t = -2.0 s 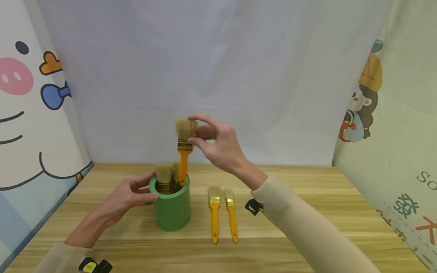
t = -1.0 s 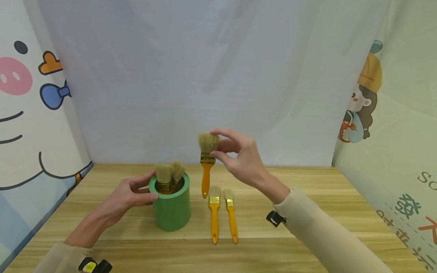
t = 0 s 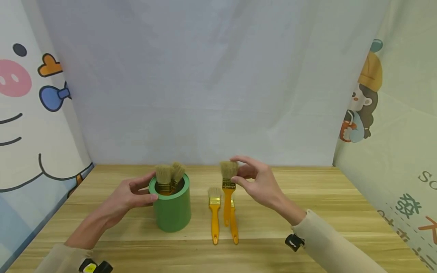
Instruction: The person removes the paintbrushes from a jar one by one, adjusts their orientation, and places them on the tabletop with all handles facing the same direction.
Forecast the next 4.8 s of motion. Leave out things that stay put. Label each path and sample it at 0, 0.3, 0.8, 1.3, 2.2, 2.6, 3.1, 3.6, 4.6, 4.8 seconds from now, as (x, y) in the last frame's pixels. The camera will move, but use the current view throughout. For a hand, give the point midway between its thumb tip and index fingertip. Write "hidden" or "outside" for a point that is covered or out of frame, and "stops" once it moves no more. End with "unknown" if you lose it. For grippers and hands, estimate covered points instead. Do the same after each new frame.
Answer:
wide orange-handled paintbrush: (228, 191) (236, 196) (246, 207) (248, 211) stops
right hand: (226, 168) (234, 171) (241, 178) (243, 182) (241, 186) (241, 188) stops

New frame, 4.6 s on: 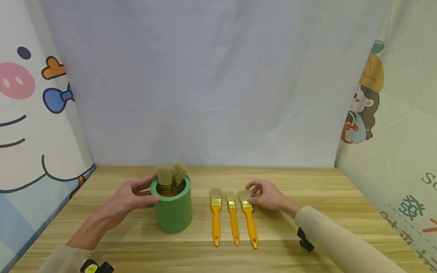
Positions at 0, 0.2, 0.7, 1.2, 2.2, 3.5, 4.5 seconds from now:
wide orange-handled paintbrush: (249, 214) (248, 214) (249, 214) (245, 195) stops
right hand: (242, 192) (243, 192) (243, 192) (245, 190) (230, 186) (191, 180) (180, 173)

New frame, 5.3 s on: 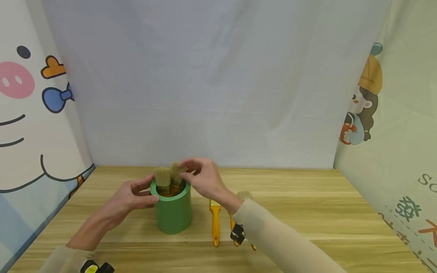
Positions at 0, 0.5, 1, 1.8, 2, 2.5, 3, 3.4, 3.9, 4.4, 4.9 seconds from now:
medium orange-handled paintbrush: (176, 181) (176, 182) (175, 181) (176, 181) (177, 180) (178, 176) (178, 171) (181, 161) (193, 153) (214, 166) (232, 186)
right hand: (179, 170) (177, 169) (174, 169) (176, 164) (177, 161) (179, 154) (180, 145) (185, 136) (197, 129) (215, 141) (232, 161)

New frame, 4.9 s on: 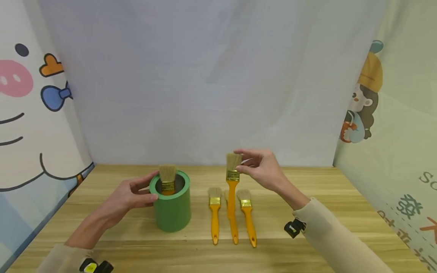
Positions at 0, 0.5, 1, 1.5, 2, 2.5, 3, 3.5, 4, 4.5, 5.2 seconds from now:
medium orange-handled paintbrush: (232, 184) (254, 198) (267, 207) (267, 211) (264, 212) (264, 213) (266, 213) (265, 213) (265, 213) (265, 212) (261, 197)
right hand: (231, 159) (250, 171) (260, 180) (260, 185) (256, 189) (256, 191) (256, 191) (256, 191) (256, 190) (256, 189) (253, 187)

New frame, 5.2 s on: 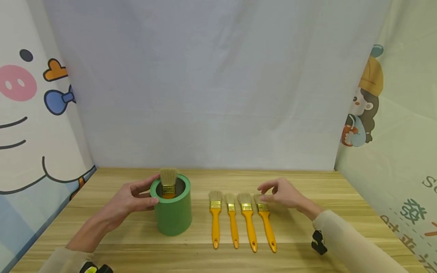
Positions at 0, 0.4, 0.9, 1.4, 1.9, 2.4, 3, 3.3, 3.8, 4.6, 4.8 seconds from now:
wide orange-handled paintbrush: (169, 184) (169, 184) (169, 184) (169, 184) (169, 184) (169, 184) (164, 186) (163, 186) (170, 185) (176, 180) (179, 177)
right hand: (254, 191) (244, 197) (225, 199) (200, 192) (185, 180) (174, 175) (167, 176) (163, 177) (169, 170) (173, 159) (176, 155)

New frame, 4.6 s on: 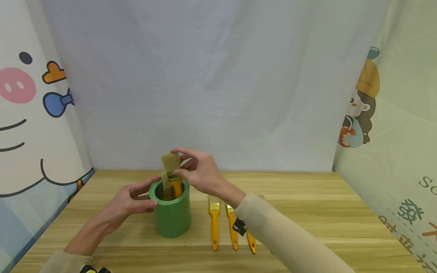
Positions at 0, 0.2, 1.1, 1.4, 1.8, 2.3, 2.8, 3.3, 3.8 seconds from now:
wide orange-handled paintbrush: (175, 181) (178, 179) (192, 160) (203, 170) (220, 186) (239, 198) (259, 205) (278, 211) (282, 215)
right hand: (172, 160) (175, 157) (193, 137) (202, 146) (217, 161) (236, 172) (254, 175) (269, 182) (273, 187)

